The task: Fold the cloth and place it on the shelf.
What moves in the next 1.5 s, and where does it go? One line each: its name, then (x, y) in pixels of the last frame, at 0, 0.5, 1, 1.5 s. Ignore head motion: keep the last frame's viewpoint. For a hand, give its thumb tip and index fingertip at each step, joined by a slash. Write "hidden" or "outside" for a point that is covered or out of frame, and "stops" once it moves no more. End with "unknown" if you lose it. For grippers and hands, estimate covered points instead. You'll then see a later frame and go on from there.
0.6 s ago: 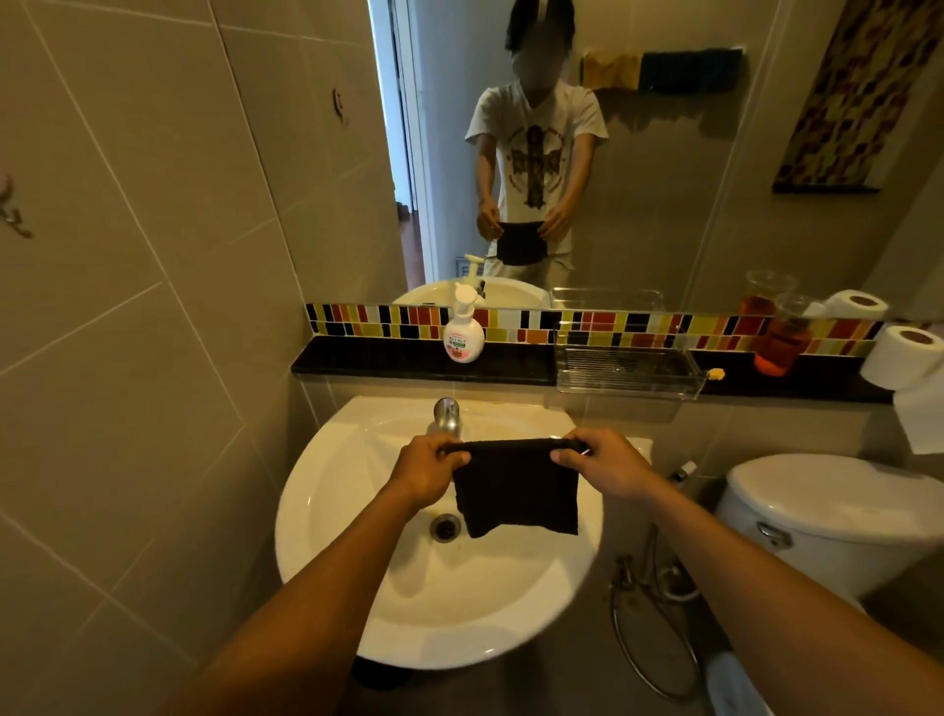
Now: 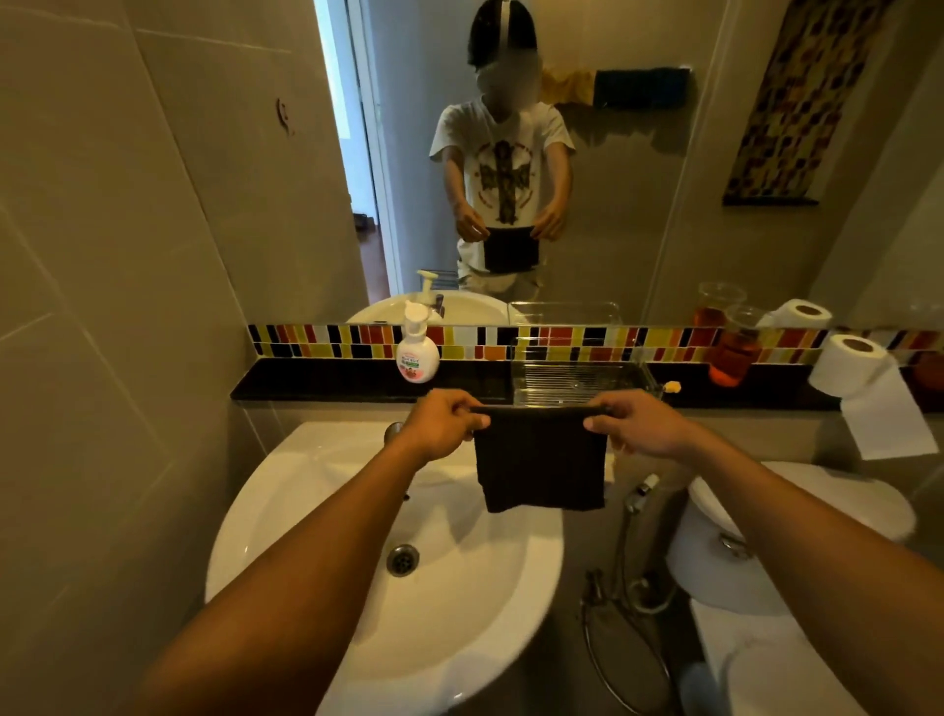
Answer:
folded black cloth: (541, 458) (571, 366) (557, 363) (556, 363)
left hand: (484, 419)/(486, 415) (528, 335)/(529, 332) (533, 362)/(530, 362) (539, 345)/(537, 350)
right hand: (590, 420)/(582, 424) (614, 337)/(611, 344) (597, 369)/(586, 368) (578, 349)/(573, 356)

